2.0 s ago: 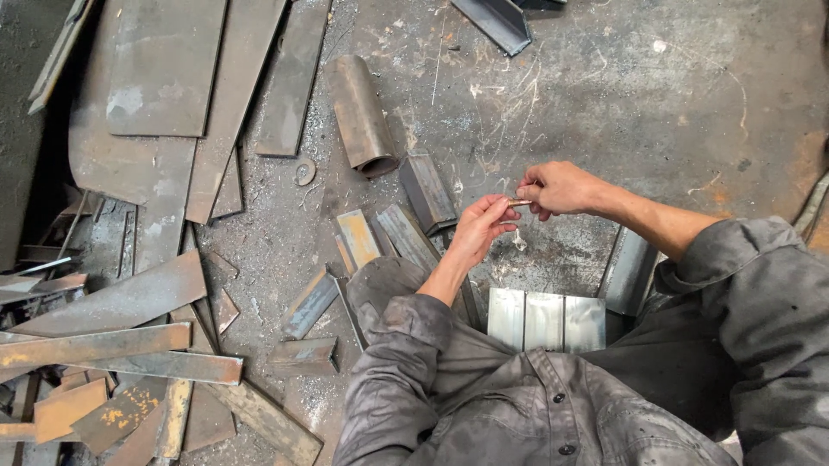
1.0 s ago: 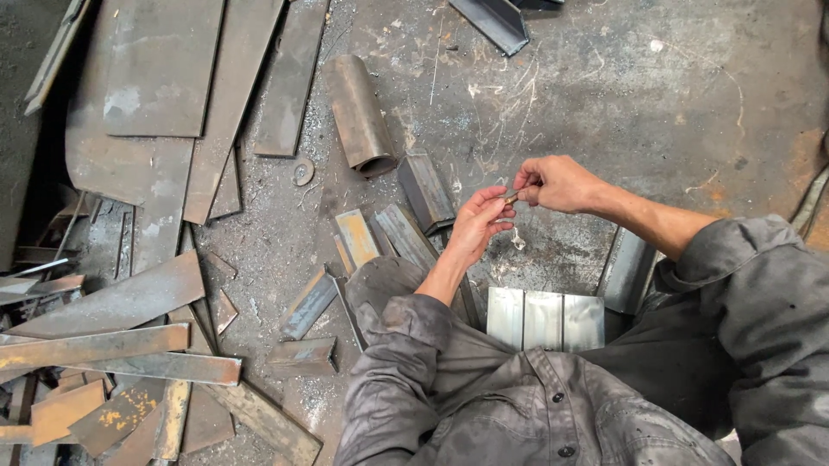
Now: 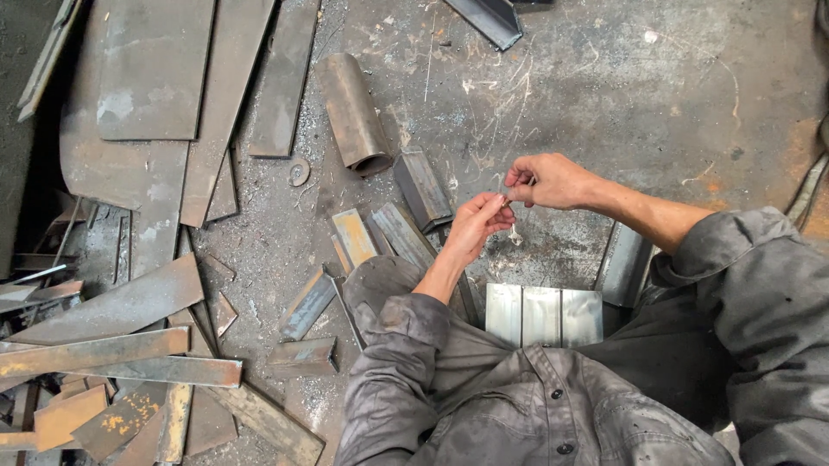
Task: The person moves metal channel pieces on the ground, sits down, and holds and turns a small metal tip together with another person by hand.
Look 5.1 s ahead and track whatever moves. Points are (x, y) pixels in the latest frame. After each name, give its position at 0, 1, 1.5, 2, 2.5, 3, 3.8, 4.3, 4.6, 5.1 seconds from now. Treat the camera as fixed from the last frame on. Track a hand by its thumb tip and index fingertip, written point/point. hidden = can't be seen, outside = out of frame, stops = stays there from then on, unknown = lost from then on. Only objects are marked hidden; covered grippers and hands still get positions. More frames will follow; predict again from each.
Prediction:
right hand: (511, 194)/(512, 185) (509, 190)/(520, 197) (508, 191)/(516, 192) (514, 191)/(516, 190) (511, 188)/(520, 195) (508, 188)/(523, 198) (512, 191)/(522, 196) (518, 198)/(519, 192) (519, 200)/(516, 192) (507, 198)/(509, 191)

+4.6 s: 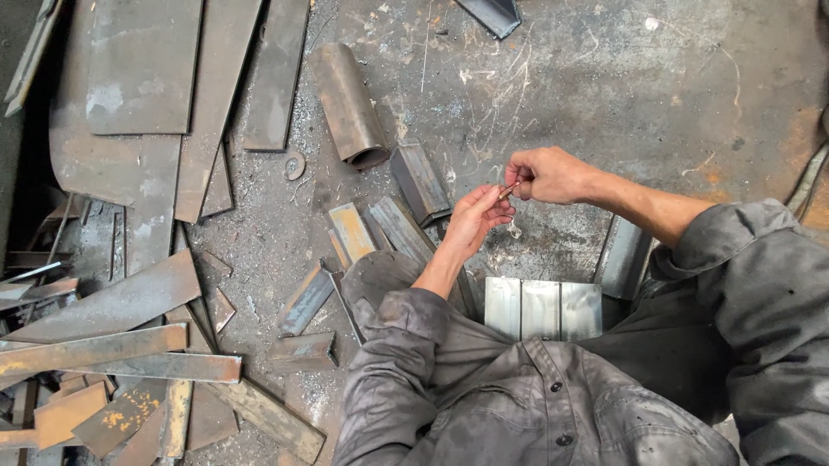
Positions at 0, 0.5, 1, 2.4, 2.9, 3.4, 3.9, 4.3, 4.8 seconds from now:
right hand: (517, 192)/(514, 184) (505, 190)/(507, 183) (504, 206)/(509, 177) (511, 188)/(500, 177) (517, 186)/(511, 178) (512, 192)/(511, 184) (509, 202)/(511, 192) (510, 199)/(510, 189) (518, 193)/(516, 183)

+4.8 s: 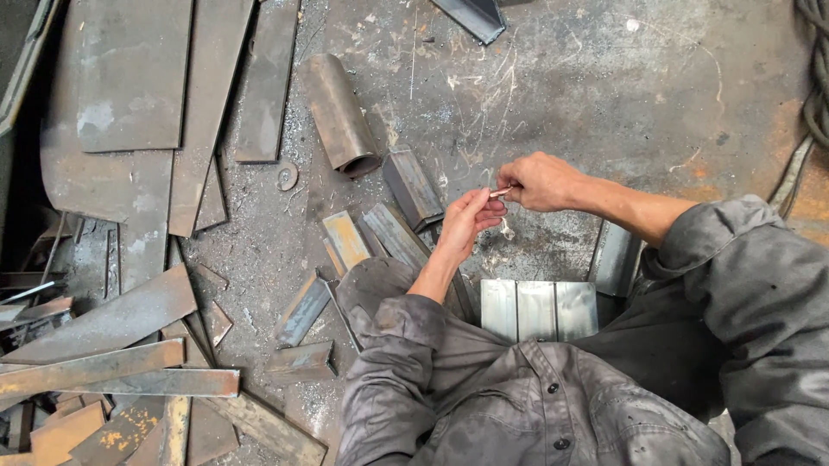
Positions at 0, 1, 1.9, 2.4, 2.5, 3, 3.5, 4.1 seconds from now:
left hand: (482, 191)/(495, 196) (482, 190)/(505, 193) (481, 192)/(490, 194) (484, 189)/(495, 195) (485, 189)/(496, 194) (491, 194)/(494, 184) (480, 189)/(491, 177) (480, 190)/(495, 192)

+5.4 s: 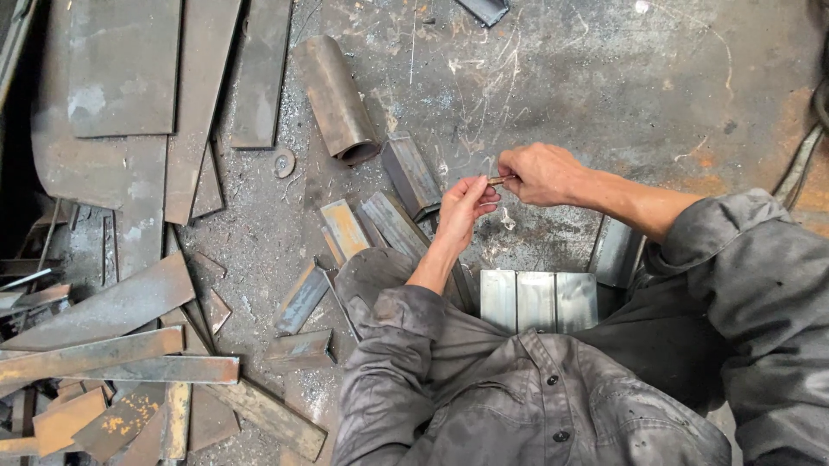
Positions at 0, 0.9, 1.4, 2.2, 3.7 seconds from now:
left hand: (481, 179)/(489, 183) (483, 179)/(506, 178) (481, 178)/(491, 180) (485, 180)/(500, 184) (486, 180)/(493, 175)

